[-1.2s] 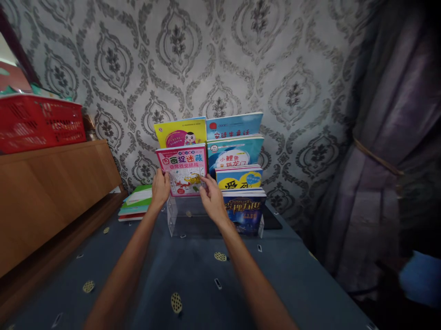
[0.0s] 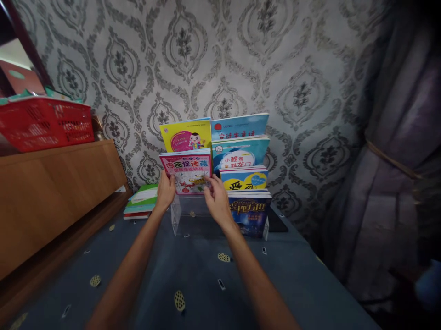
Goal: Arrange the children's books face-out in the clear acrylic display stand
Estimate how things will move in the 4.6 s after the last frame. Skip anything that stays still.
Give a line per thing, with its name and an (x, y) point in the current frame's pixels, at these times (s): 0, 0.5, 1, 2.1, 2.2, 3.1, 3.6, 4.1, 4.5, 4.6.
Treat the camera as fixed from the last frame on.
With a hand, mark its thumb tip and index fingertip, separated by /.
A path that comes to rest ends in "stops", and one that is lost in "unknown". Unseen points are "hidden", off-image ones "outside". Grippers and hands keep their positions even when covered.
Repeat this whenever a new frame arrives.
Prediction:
green picture book: (143, 197) (143, 197) (143, 197) (145, 196) (145, 197) (143, 215) (142, 250) (147, 270) (152, 277) (151, 284)
left hand: (172, 175)/(171, 173) (182, 203)/(188, 198) outside/(205, 326) (147, 204)/(151, 200) (146, 208)/(150, 203) (133, 235)/(145, 220) (125, 280)/(146, 260) (142, 262)/(145, 248) (146, 259)/(147, 244) (147, 264)/(147, 248)
right hand: (205, 187)/(202, 177) (207, 182)/(201, 182) (199, 185)/(195, 184) (207, 181)/(203, 181) (207, 182)/(202, 182) (193, 288)/(186, 290) (194, 294)/(186, 294) (194, 293)/(186, 292) stops

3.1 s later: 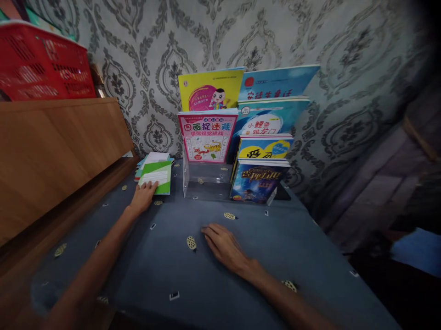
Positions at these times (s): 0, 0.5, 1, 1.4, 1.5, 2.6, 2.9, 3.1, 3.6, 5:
green picture book: (155, 178) (158, 206) (164, 221) (167, 227) (166, 231) (214, 258) (214, 258) (214, 258) (214, 259) (215, 233)
left hand: (147, 194)/(157, 182) (146, 227)/(161, 214) (159, 215)/(160, 205) (161, 213)/(160, 203) (162, 217)/(160, 206) (206, 231)/(206, 219) (207, 231)/(206, 219) (206, 231)/(206, 219) (207, 232)/(209, 221) (206, 212)/(208, 204)
right hand: (206, 235)/(199, 236) (207, 239)/(199, 239) (207, 239)/(199, 238) (208, 236)/(200, 236) (208, 237)/(200, 236) (212, 233)/(205, 220) (213, 233)/(209, 219) (213, 233)/(215, 217) (213, 236)/(214, 218) (217, 221)/(213, 208)

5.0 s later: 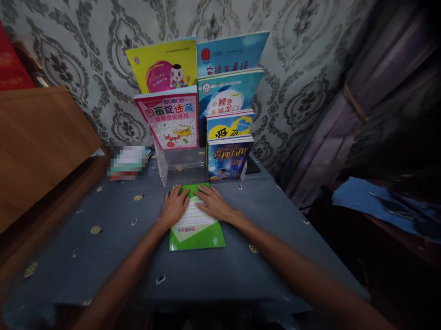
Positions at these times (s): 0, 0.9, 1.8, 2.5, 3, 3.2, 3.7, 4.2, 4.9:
left hand: (187, 197)/(188, 189) (190, 199)/(191, 192) (189, 195)/(188, 189) (202, 192)/(205, 187) (202, 191)/(209, 185) (202, 194)/(210, 189) (201, 207)/(213, 203) (204, 232)/(221, 229) (186, 251)/(206, 247)
right hand: (197, 204)/(192, 193) (199, 201)/(197, 190) (205, 213)/(202, 200) (205, 213)/(200, 200) (212, 206)/(203, 196) (218, 198)/(211, 183) (218, 199)/(208, 190) (215, 201)/(206, 196) (211, 204)/(205, 200)

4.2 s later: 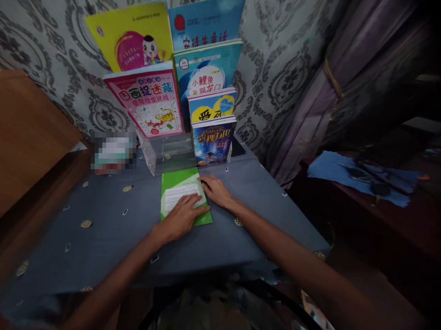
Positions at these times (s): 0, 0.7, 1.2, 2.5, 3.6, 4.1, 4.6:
green picture book: (184, 196) (184, 197) (184, 197) (179, 185) (176, 187) (183, 194) (186, 198)
left hand: (194, 213)/(209, 208) (177, 231)/(196, 226) (159, 229)/(172, 218) (167, 189)/(169, 182) (161, 182)/(160, 175) (169, 190)/(166, 180) (162, 191)/(165, 187)
right hand: (204, 185)/(195, 180) (200, 188)/(194, 184) (199, 192)/(193, 186) (206, 191)/(191, 180) (192, 188)/(200, 192) (196, 186)/(200, 188) (200, 186)/(198, 185)

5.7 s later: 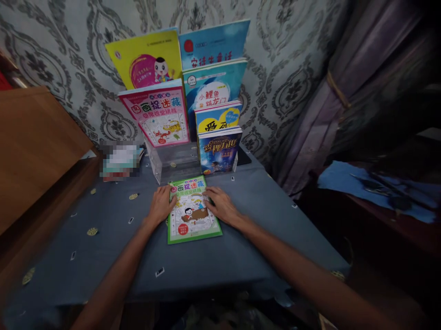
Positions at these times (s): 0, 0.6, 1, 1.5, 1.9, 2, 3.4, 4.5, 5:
left hand: (174, 195)/(175, 189) (179, 187)/(179, 189) (179, 187)/(183, 185) (184, 188)/(189, 183) stops
right hand: (205, 200)/(200, 196) (206, 200)/(200, 195) (206, 199)/(201, 195) (205, 199)/(201, 195) (203, 187)/(199, 182) (203, 186)/(199, 180) (203, 187)/(201, 180) (204, 191)/(202, 183) (209, 198)/(203, 192)

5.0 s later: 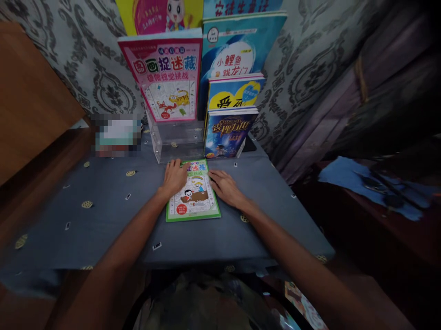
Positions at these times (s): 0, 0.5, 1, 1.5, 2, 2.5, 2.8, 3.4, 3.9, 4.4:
left hand: (186, 170)/(190, 164) (193, 172)/(195, 165) (193, 172)/(195, 165) (193, 172)/(195, 165) (194, 173)/(197, 167) (207, 190)/(209, 180) (211, 208)/(212, 183) (199, 220)/(207, 190) (178, 221)/(184, 191) (176, 221)/(182, 190)
right hand: (210, 181)/(204, 175) (211, 190)/(205, 181) (211, 195)/(206, 185) (215, 213)/(209, 201) (216, 217)/(210, 204) (216, 217)/(210, 204) (216, 217)/(209, 204) (216, 217)/(210, 204) (215, 220)/(207, 210) (187, 235)/(177, 222)

